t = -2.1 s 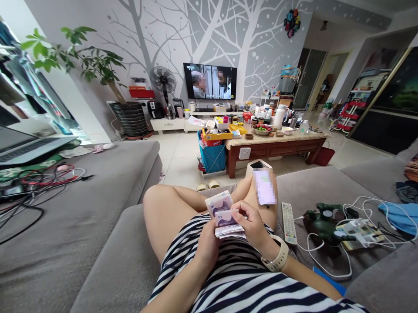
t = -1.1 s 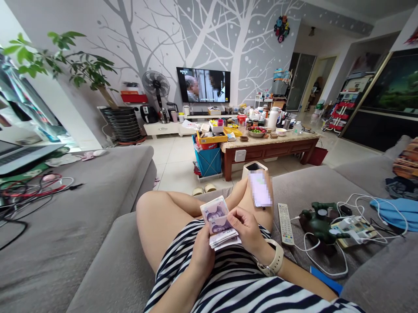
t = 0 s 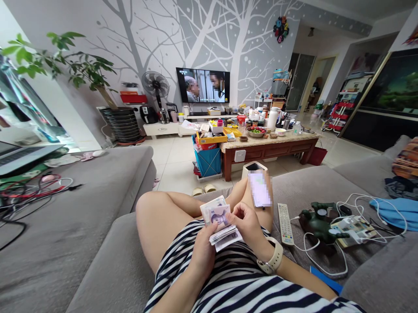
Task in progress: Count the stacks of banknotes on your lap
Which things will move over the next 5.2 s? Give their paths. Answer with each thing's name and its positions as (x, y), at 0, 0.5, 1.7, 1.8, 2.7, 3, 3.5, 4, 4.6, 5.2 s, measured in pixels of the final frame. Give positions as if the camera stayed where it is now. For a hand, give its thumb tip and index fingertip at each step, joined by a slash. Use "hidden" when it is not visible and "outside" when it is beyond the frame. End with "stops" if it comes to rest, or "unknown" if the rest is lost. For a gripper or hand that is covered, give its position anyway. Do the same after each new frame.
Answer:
left hand: (221, 221)/(226, 220) (221, 221)/(226, 221) (218, 222)/(220, 231) (218, 221)/(220, 230) (218, 220)/(225, 215) (216, 219)/(223, 216) (222, 222)/(223, 219) (213, 217)/(218, 215) (216, 219)/(221, 218) (215, 220)/(221, 217)
right hand: (225, 214)/(234, 218) (228, 209)/(233, 217) (226, 217)/(226, 221) (226, 218)/(224, 220) (228, 216)/(229, 225) (230, 214)/(230, 227) (227, 211)/(233, 217) (228, 213)/(230, 221) (229, 213)/(228, 221) (229, 213)/(227, 225)

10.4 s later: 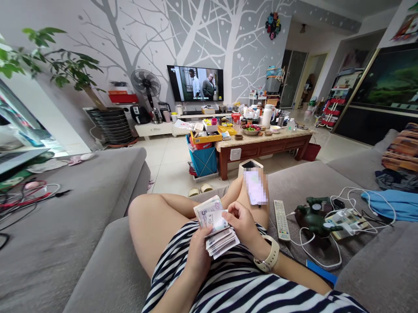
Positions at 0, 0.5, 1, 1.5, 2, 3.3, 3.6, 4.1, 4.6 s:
right hand: (222, 213)/(228, 215) (222, 215)/(227, 223) (222, 215)/(223, 223) (223, 214)/(221, 221) (221, 214)/(228, 218) (224, 213)/(223, 219) (225, 212)/(224, 222) (224, 211)/(229, 219) (223, 214)/(225, 221)

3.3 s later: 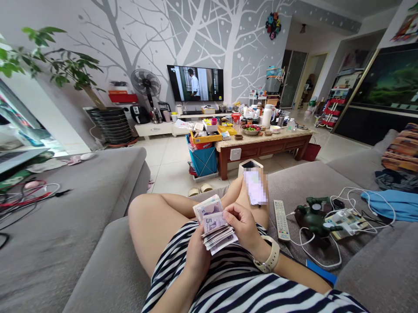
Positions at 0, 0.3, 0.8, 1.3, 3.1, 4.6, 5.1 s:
left hand: (210, 217)/(219, 214) (208, 219)/(218, 217) (214, 221)/(222, 221) (211, 216)/(220, 217) (211, 218)/(219, 217) (210, 220)/(220, 216) (214, 223)/(221, 223)

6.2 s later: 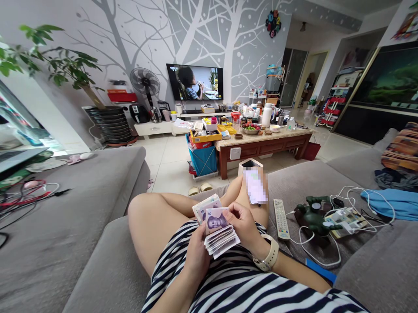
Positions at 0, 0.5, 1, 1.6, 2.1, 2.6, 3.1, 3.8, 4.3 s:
left hand: (211, 219)/(219, 220) (215, 226)/(216, 229) (216, 227)/(218, 225) (216, 224)/(219, 223) (212, 219)/(218, 220) (215, 221)/(220, 225) (210, 218)/(217, 217) (213, 222)/(214, 228) unknown

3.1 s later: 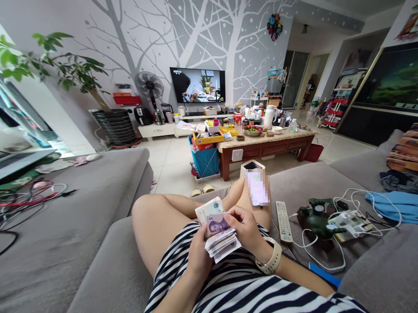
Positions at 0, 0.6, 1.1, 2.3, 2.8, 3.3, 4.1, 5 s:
left hand: (212, 220)/(219, 218) (215, 223)/(216, 229) unknown

